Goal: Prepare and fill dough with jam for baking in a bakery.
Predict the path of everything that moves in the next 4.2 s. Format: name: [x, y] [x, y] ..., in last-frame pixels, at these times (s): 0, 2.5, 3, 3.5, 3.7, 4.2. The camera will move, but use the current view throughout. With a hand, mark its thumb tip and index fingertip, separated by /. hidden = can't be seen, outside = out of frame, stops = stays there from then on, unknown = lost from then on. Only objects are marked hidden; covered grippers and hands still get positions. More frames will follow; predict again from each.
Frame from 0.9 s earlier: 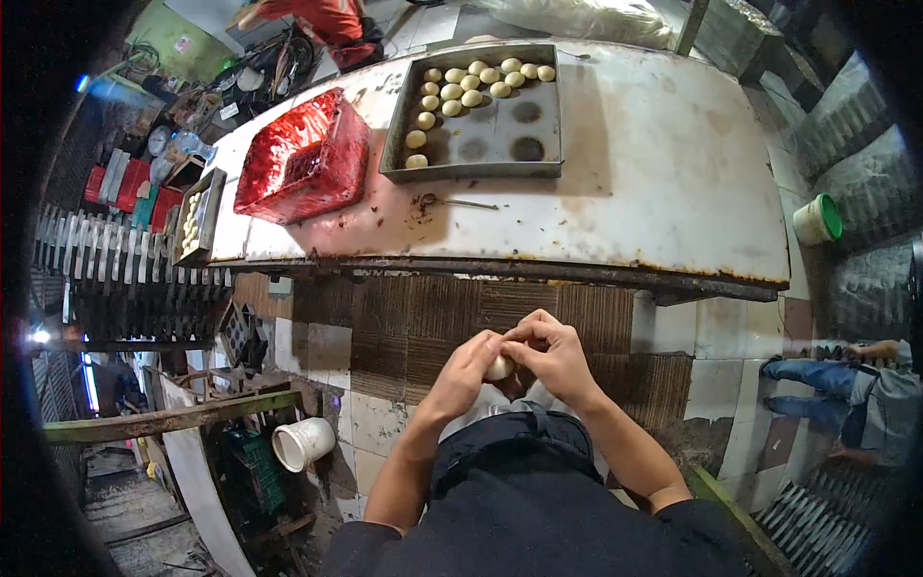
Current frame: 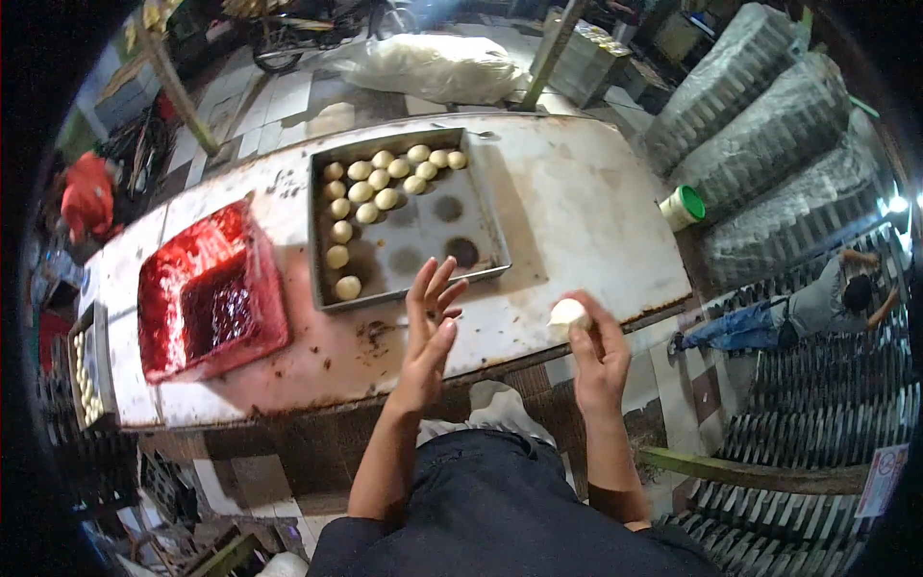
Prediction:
pale dough ball: [567, 316] hidden hidden [544, 295] stops
dark square baking tray: hidden outside outside [602, 467] [641, 387] [649, 239]
left hand: [456, 319]/[439, 260] [554, 496]/[550, 491] [568, 472]/[564, 465] [570, 486]/[569, 475] [578, 434]/[581, 413] [557, 336]/[551, 331]
right hand: [568, 325]/[570, 295] outside outside [532, 526]/[544, 523] [612, 476]/[612, 467] [650, 324]/[649, 328]

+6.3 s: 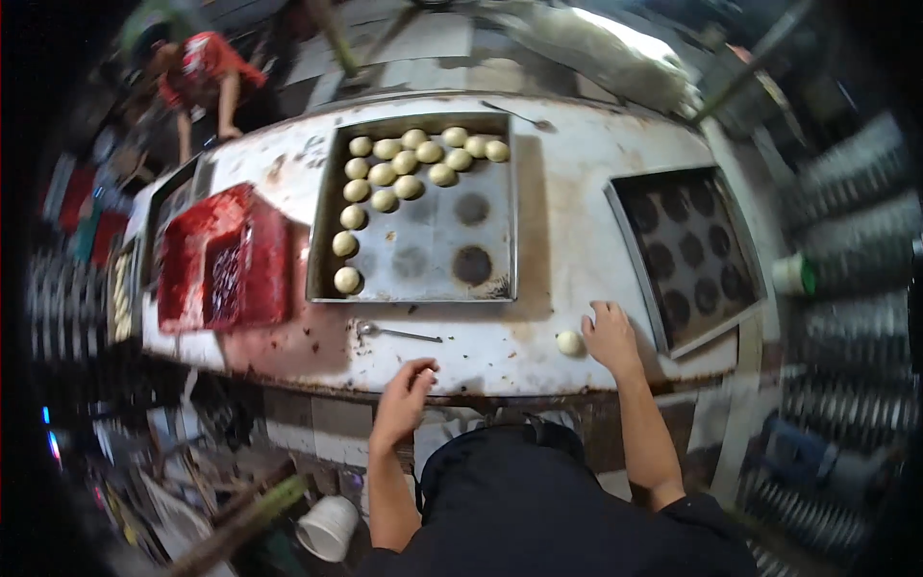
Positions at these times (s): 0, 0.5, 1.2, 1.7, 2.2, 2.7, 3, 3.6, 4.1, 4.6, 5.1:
pale dough ball: [570, 342] [577, 334] [668, 311] [681, 314] stops
pale dough ball: [346, 278] [351, 279] [372, 292] [317, 412] [266, 411] [295, 387] [304, 405] [208, 391] [213, 382] [204, 382] [223, 362]
small metal spoon: [398, 333] [398, 333] [398, 333] [398, 333] [398, 333] [388, 329] [284, 292] [239, 300] [241, 305] [217, 307] [257, 361]
left hand: [428, 373]/[434, 366] [356, 266]/[344, 252] [343, 292]/[357, 277] [326, 411]/[327, 389] [302, 400]/[314, 394] [301, 379]/[319, 378] [313, 397]/[333, 397] [218, 391]/[230, 395] [226, 382]/[235, 387] [216, 381]/[229, 381] [228, 354]/[249, 346]
right hand: [586, 320]/[594, 309] [573, 331]/[587, 318] [664, 322]/[672, 302] [606, 341]/[607, 334] [276, 410]/[279, 385] [411, 343]/[412, 333] [305, 295]/[302, 291] [251, 307]/[244, 293] [248, 311]/[243, 297] [219, 301]/[221, 301] [258, 363]/[260, 361]

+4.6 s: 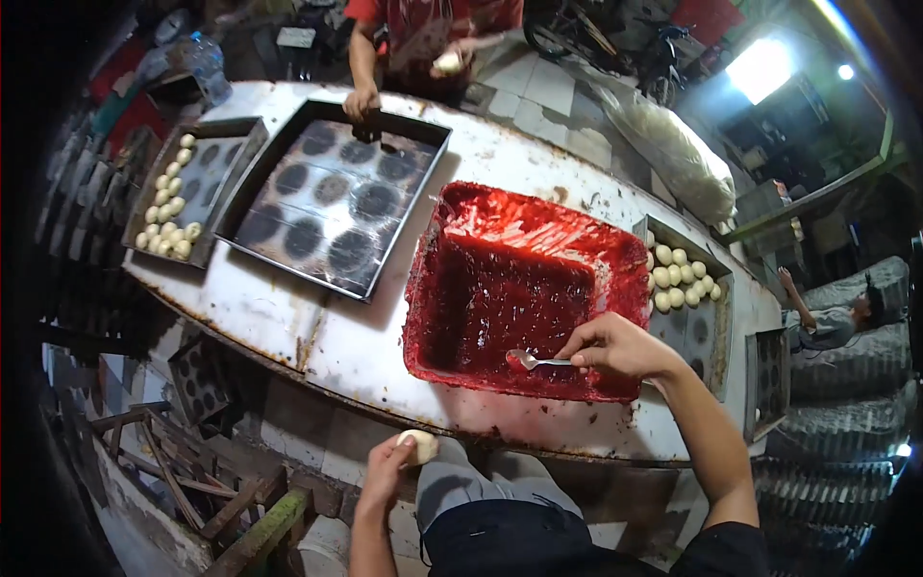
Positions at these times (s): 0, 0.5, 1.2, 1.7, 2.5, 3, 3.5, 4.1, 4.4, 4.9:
pale dough ball: [418, 446] [584, 432] [635, 533] outside [685, 523] [708, 470] [749, 417] [750, 381] [754, 380] [758, 383]
pale dough ball: [635, 327] [635, 327] [635, 327] [635, 327] [635, 327] [635, 327] [635, 327] [604, 318] [601, 315] [621, 530]
small metal spoon: [544, 361] [604, 436] [645, 420] stops
left hand: [411, 437]/[428, 437] [560, 426]/[582, 418] [634, 542]/[632, 512] outside [684, 515]/[678, 507] [717, 462]/[707, 463] [747, 424]/[746, 390] [586, 332]/[576, 302] [590, 308]/[575, 305] [599, 524]/[597, 509]
right hand: [577, 361]/[564, 358] [611, 439]/[612, 436] [646, 541]/[644, 516] outside [696, 518]/[694, 515] [713, 459]/[708, 439] [751, 421]/[748, 409] [745, 384]/[751, 372] [753, 388]/[751, 377] [686, 453]/[678, 449]

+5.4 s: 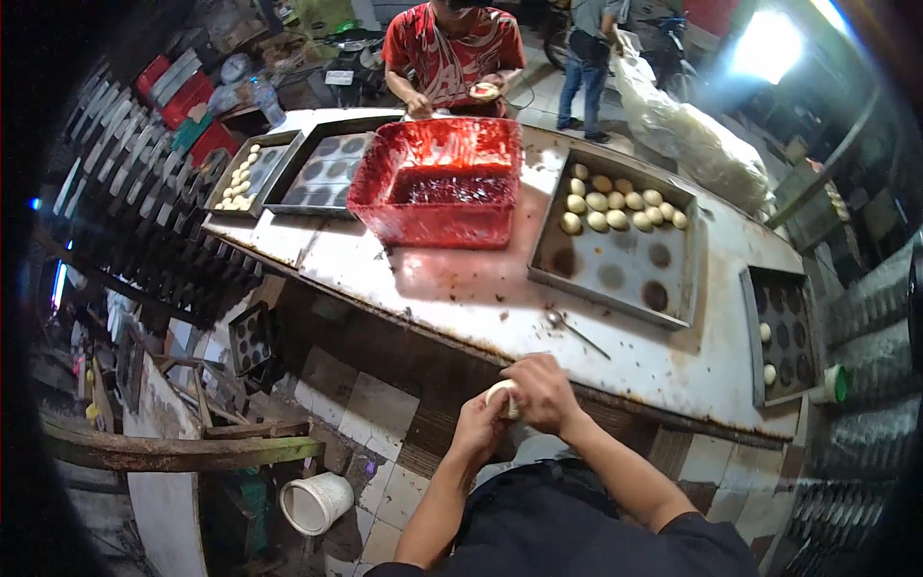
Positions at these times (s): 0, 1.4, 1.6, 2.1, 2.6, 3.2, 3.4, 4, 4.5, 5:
pale dough ball: [502, 397] [384, 285] [385, 287] [388, 293] [459, 285] [445, 390] [403, 448] [448, 496] [620, 473] hidden
small metal spoon: [577, 333] [467, 234] [470, 240] [457, 214] [476, 283] [568, 328] stops
left hand: [504, 391]/[516, 389] [389, 271]/[397, 283] [387, 274]/[391, 288] [385, 276]/[394, 289] [426, 272]/[452, 273] [437, 414]/[447, 380] [386, 453]/[402, 433] [428, 504]/[451, 494] [626, 463]/[629, 466] [659, 371]/[657, 371]
right hand: [515, 384]/[515, 374] [480, 229]/[473, 223] [485, 231]/[481, 230] [467, 207]/[460, 212] [483, 288]/[485, 285] [453, 420]/[443, 377] [405, 484]/[390, 463] [455, 525]/[453, 515] [638, 472]/[636, 462] [668, 370]/[656, 346]

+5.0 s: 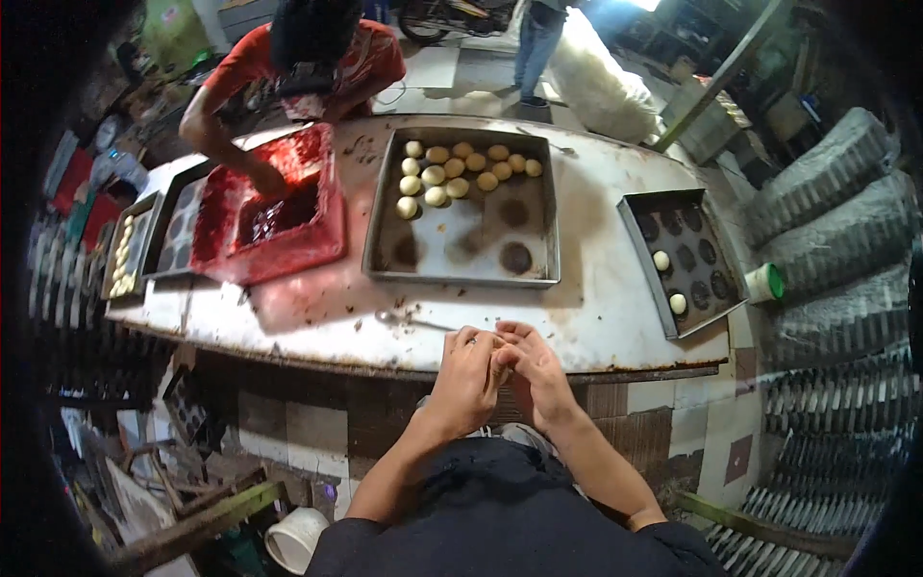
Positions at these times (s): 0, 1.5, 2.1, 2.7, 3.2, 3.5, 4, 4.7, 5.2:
pale dough ball: [407, 206] [407, 202] [484, 307] [331, 366] [264, 328] [256, 327] [266, 321] [314, 316] [298, 444]
small metal spoon: [415, 320] [415, 320] [408, 315] [402, 310] [305, 206] [300, 243] [293, 236] [402, 300] [417, 306]
left hand: [506, 352]/[507, 351] [421, 223]/[397, 211] [491, 309]/[498, 298] [325, 363]/[338, 357] [260, 317]/[273, 322] [251, 310]/[260, 313] [250, 310]/[264, 317] [288, 323]/[308, 310] [277, 453]/[286, 430]
right hand: [512, 351]/[499, 324] [585, 310]/[583, 299] [530, 350]/[524, 345] [406, 314]/[408, 310] [315, 213]/[312, 206] [312, 238]/[308, 233] [300, 229]/[299, 233] [409, 307]/[407, 301] [299, 463]/[286, 455]

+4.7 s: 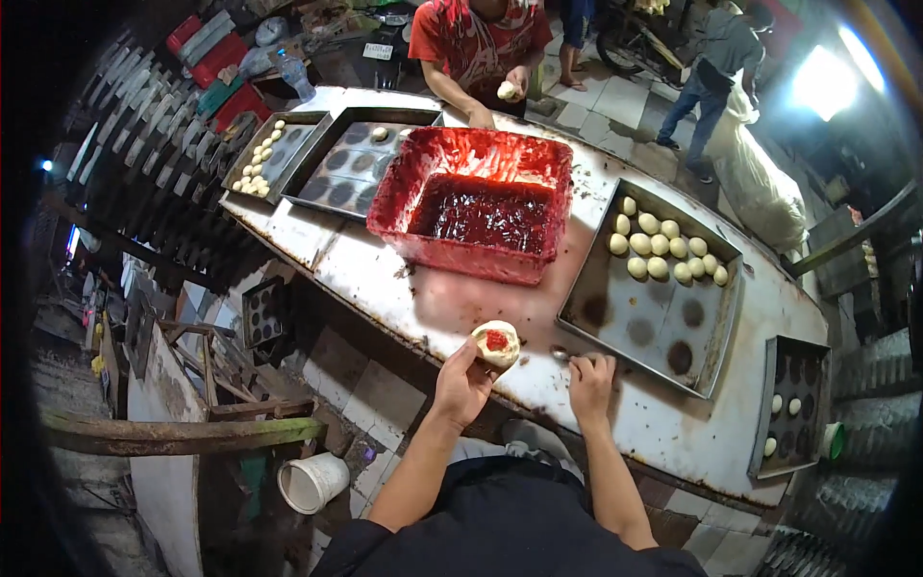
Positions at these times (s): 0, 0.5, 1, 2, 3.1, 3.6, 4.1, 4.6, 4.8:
pale dough ball: [495, 343] [436, 447] [483, 494] [661, 445] [787, 443] stops
pale dough ball: [682, 271] [682, 271] [682, 271] [682, 271] [673, 267] [553, 477] [490, 445] [439, 348] [420, 316]
small metal spoon: [574, 358] [586, 371] [586, 371] [586, 371] [586, 371] [586, 371] [586, 371] [564, 347] [530, 232]
left hand: [465, 338]/[487, 331] [405, 463]/[423, 444] [460, 515]/[480, 504] [678, 454]/[668, 454] [664, 275]/[655, 254] [549, 456]/[551, 455] [497, 429]/[510, 431] [425, 345]/[441, 344] [418, 316]/[433, 321]
right hand: [576, 366]/[577, 360] [429, 484]/[420, 472] [480, 534]/[480, 523] [674, 454]/[678, 441] [756, 441]/[765, 431] [679, 455]/[682, 447] [508, 432]/[508, 422] [565, 356]/[569, 352] [550, 246]/[546, 240]

